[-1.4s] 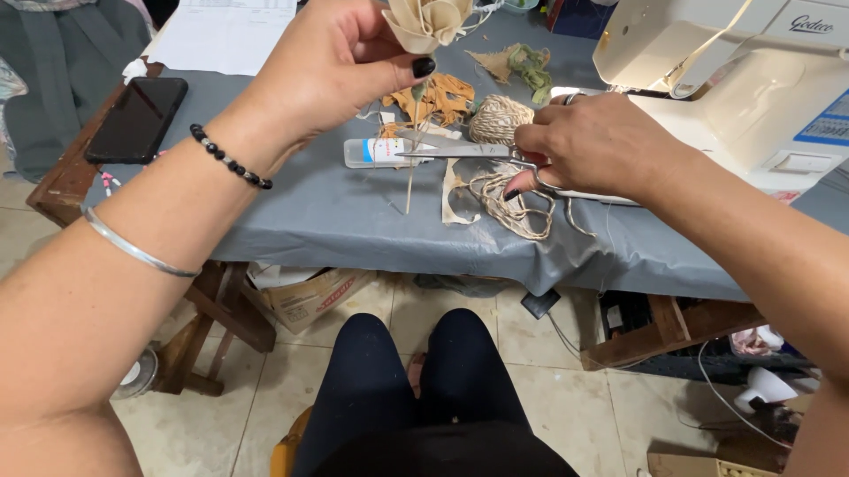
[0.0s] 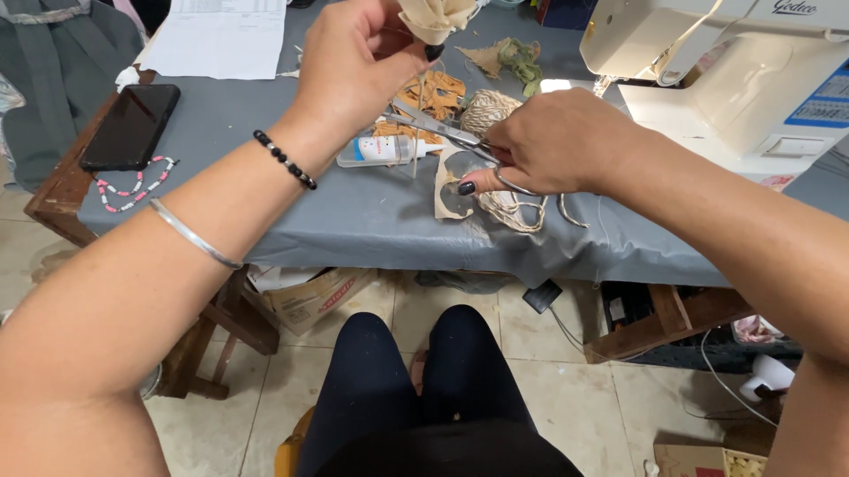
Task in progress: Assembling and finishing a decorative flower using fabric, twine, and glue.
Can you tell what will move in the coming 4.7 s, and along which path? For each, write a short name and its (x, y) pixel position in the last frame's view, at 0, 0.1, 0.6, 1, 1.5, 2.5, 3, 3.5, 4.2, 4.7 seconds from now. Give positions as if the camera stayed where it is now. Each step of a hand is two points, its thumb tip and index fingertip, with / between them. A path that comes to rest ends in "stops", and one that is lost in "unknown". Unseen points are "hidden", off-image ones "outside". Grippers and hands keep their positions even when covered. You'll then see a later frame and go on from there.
cream fabric flower on a stick: (435, 20) (442, 22) (437, 23) outside (410, 34) hidden hidden hidden outside hidden
metal scissors: (466, 139) (467, 140) (464, 139) (488, 191) stops
left hand: (433, 52)/(437, 30) (435, 56)/(442, 35) (436, 55)/(440, 36) (381, 26)/(376, 15) (411, 85)/(408, 53) unknown
right hand: (467, 184)/(525, 164) (463, 182)/(522, 161) (461, 176)/(523, 158) (519, 217)/(548, 210) (436, 116)/(438, 44) outside outside outside outside outside

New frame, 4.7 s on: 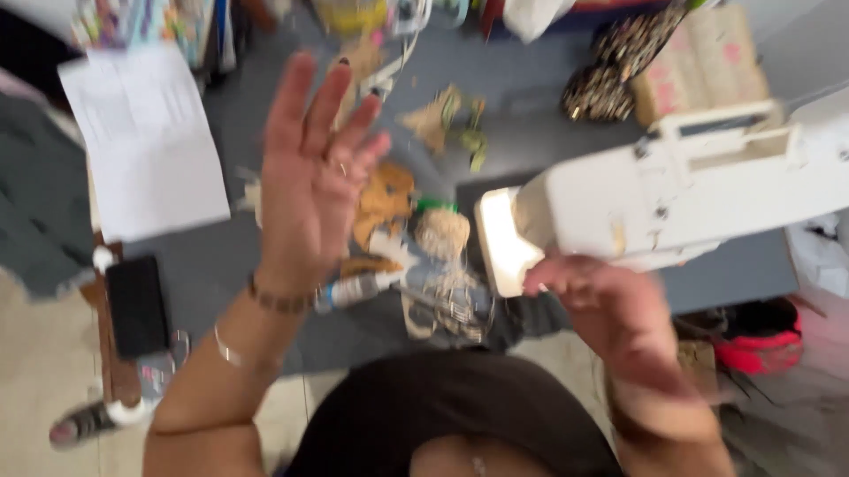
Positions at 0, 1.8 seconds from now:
left hand: (266, 139)/(288, 64) (272, 353)/(270, 335)
right hand: (678, 361)/(602, 266) (414, 293)/(409, 295)

